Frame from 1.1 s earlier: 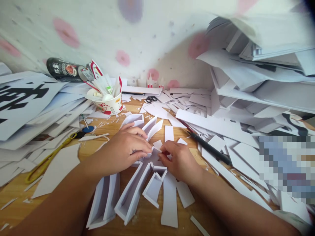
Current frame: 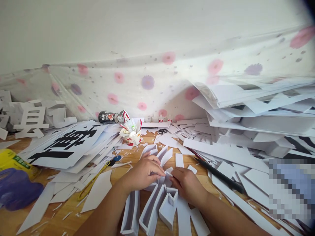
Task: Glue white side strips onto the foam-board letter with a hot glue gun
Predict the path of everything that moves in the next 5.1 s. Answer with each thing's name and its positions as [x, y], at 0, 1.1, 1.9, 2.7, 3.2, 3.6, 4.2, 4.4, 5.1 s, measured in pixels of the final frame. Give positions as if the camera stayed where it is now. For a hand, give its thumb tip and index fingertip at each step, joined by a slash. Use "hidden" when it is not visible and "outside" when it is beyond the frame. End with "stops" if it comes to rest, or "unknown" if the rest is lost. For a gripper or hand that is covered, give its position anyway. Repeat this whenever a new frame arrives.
left hand: [163, 180]/[166, 180] [162, 174]/[167, 176] [162, 174]/[167, 175] [161, 175]/[163, 174] [162, 175]/[168, 174] [162, 175]/[168, 176] [163, 174]/[167, 170] [163, 175]/[165, 169] [158, 171]/[160, 172]
right hand: [171, 177]/[173, 184] [173, 180]/[176, 186] [173, 180]/[176, 184] [211, 163]/[210, 167] [174, 182]/[176, 186] [174, 181]/[176, 187] [201, 157]/[197, 157] [251, 157]/[245, 154] [256, 180]/[249, 169]

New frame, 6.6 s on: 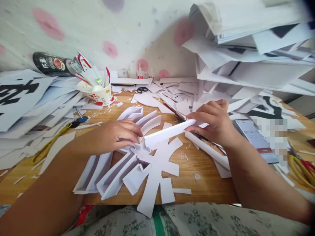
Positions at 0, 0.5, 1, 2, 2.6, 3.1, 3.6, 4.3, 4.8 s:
white foam-board letter: [133, 157] [135, 161] [137, 163] [136, 160] [135, 159] [133, 155] stops
long white foam strip: [181, 127] [182, 136] [179, 137] [180, 134] [181, 134] [176, 109] [169, 102] [160, 91] [162, 92]
black utility knife: [190, 127] [190, 127] [190, 127] [190, 127] [190, 127] [190, 127] [179, 124] [132, 158] [140, 153]
left hand: [134, 143]/[137, 145] [135, 141]/[140, 146] [138, 149]/[146, 155] [143, 149]/[148, 153] [144, 150]/[149, 153] [131, 131]/[124, 139] unknown
right hand: [185, 130]/[186, 119] [190, 132]/[188, 136] [185, 135]/[186, 141] [181, 134]/[181, 136] [184, 134]/[184, 137] [186, 110]/[181, 107] [185, 130]/[184, 124] [123, 143]/[125, 131] [132, 144]/[132, 125]

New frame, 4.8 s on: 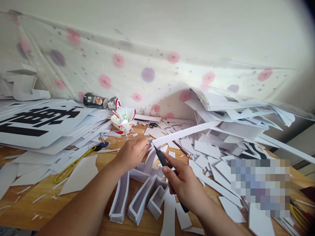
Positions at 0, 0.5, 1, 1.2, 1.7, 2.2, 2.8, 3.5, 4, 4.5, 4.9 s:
long white foam strip: [183, 133] [185, 134] [189, 135] [195, 137] [201, 137] [190, 134] [202, 137] [204, 137] [190, 172] [211, 148] [197, 148]
short white foam piece: hidden hidden hidden hidden [171, 156] [167, 147] [162, 140] [153, 142] [146, 137] [151, 140] [155, 142]
black utility knife: [169, 174] [170, 173] [183, 184] [195, 195] [224, 209] [190, 174] [197, 159] [189, 161] [165, 218] [164, 149] [180, 153]
left hand: [149, 144]/[145, 151] [151, 146]/[147, 154] [162, 150]/[157, 161] [169, 152]/[164, 164] [176, 149]/[167, 154] [177, 147]/[171, 152] [163, 134]/[158, 143] [154, 138]/[152, 138] [148, 136]/[146, 134] unknown
right hand: [162, 166]/[158, 153] [164, 168]/[159, 156] [181, 183]/[170, 164] [190, 202]/[176, 177] [222, 204]/[198, 178] [188, 176]/[179, 163] [195, 165]/[185, 156] [186, 164]/[185, 153] [162, 226]/[165, 208] [166, 154]/[173, 153] [176, 150]/[174, 149]

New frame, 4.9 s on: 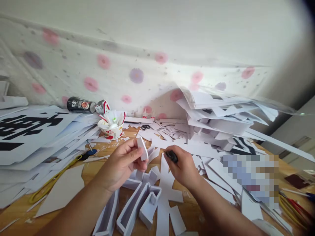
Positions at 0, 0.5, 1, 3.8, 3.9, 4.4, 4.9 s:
short white foam piece: [142, 148] [150, 153] [152, 158] [133, 137] [133, 138] [134, 140] [147, 152]
black utility knife: [171, 156] [160, 169] [160, 172] [189, 164] stops
left hand: [146, 149]/[143, 153] [153, 154]/[152, 157] [155, 158]/[157, 162] [137, 138]/[132, 141] [138, 139]/[133, 140] [138, 142]/[135, 143] [146, 155]/[140, 160]
right hand: [167, 153]/[164, 152] [157, 163]/[158, 167] [157, 164]/[157, 167] unknown

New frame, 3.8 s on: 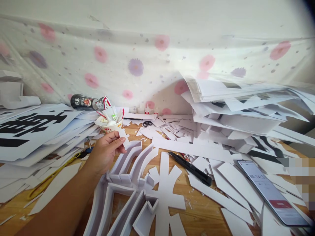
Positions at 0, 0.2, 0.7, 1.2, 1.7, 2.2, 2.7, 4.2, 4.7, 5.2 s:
short white foam piece: [124, 138] [124, 138] [126, 141] [138, 155] [153, 171] [152, 176] [151, 176] hidden [157, 182] [163, 204]
left hand: [128, 139]/[124, 141] [128, 139]/[125, 140] [129, 143]/[127, 144] [138, 159]/[130, 165] [149, 178]/[142, 183] [151, 182]/[149, 186] [151, 179]/[147, 186] unknown

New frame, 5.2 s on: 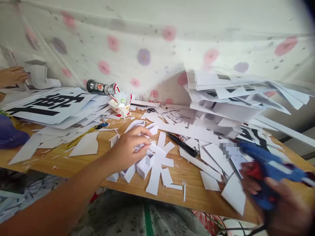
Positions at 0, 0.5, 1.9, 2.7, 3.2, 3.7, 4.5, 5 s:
short white foam piece: [156, 149] [156, 163] [155, 160] [152, 158] [153, 158] [151, 159] stops
left hand: [147, 144]/[148, 150] [146, 156]/[149, 162] [146, 153]/[147, 161] [143, 151]/[145, 159] [144, 152]/[145, 160] [144, 153]/[146, 160] [141, 152]/[143, 159] [139, 151]/[141, 158]

